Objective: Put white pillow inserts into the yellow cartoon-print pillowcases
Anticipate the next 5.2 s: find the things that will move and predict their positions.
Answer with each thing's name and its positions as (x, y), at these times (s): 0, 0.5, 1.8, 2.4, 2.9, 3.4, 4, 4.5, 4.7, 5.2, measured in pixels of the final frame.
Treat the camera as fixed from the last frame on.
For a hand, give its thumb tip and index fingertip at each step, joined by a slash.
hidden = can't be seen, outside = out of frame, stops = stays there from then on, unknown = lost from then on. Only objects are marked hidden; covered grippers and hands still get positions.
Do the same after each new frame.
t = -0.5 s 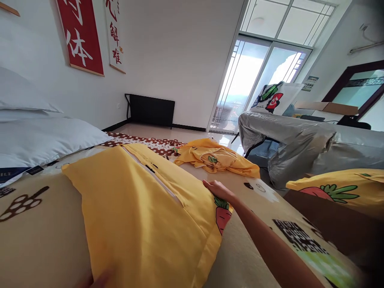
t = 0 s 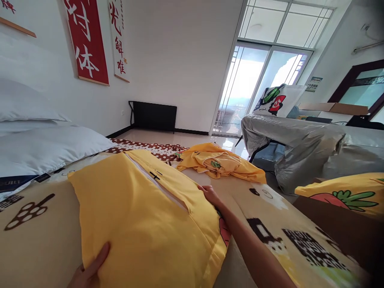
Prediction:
yellow carrot-print pillowcase with white insert: (150, 224) (154, 216) (181, 185) (175, 217) (187, 231) (192, 230) (192, 211) (180, 210) (175, 209) (176, 205)
left hand: (116, 243)/(114, 241) (116, 214)/(115, 212) (122, 197)/(148, 184) unknown
right hand: (197, 186)/(197, 193) (194, 176)/(202, 184) (176, 120)/(189, 136) (170, 129)/(182, 136) (171, 203)/(165, 192) unknown

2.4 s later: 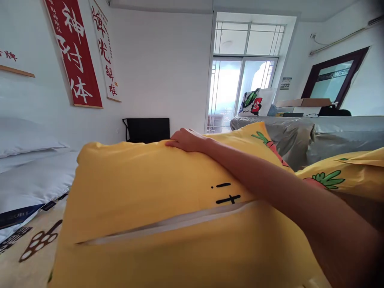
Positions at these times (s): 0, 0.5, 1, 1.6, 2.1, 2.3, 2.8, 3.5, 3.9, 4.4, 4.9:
yellow carrot-print pillowcase with white insert: (180, 216) (192, 228) (197, 229) (195, 212) (184, 212) (180, 212) (180, 209) (182, 208) (183, 207) (181, 207) (180, 206)
right hand: (166, 143)/(177, 148) (175, 206)/(169, 198) unknown

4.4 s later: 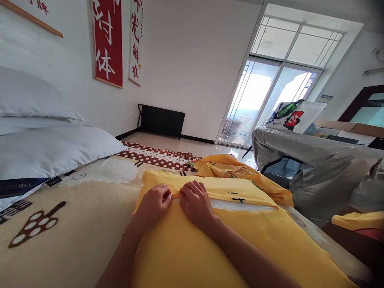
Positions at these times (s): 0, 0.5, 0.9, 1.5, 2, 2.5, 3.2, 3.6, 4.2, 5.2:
yellow carrot-print pillowcase with white insert: (221, 236) (221, 236) (221, 235) (220, 234) (222, 237) (223, 238) (217, 236) (216, 234) (231, 235) (244, 227)
left hand: (170, 194)/(168, 201) (169, 198)/(167, 203) (168, 196)/(167, 203) (167, 196)/(167, 202) (166, 196)/(167, 203) (168, 196)/(169, 203) (167, 194)/(168, 196) (167, 194)/(167, 196) (211, 208)/(217, 200) (236, 199)/(233, 209)
right hand: (184, 195)/(180, 196) (183, 195)/(176, 193) (175, 201)/(171, 205) (174, 200)/(172, 204) (171, 203)/(169, 208) (173, 202)/(173, 203) (201, 197)/(199, 202) (223, 195)/(221, 200) (237, 209)/(234, 214) (262, 211)/(263, 215)

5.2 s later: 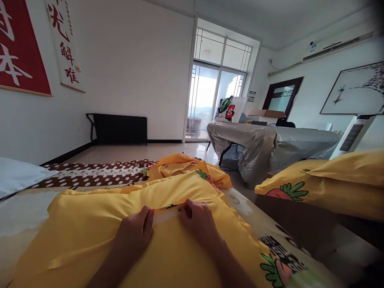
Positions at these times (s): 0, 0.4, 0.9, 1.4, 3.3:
yellow carrot-print pillowcase with white insert: (159, 240) (156, 240) (157, 239) (157, 239) (139, 276)
left hand: (150, 211)/(149, 222) (153, 219)/(150, 232) (153, 222)/(150, 236) (154, 222)/(152, 236) (27, 214)/(44, 210)
right hand: (185, 211)/(185, 215) (191, 209)/(192, 214) (207, 202)/(207, 205) (215, 199)/(215, 202) (214, 189)/(211, 189)

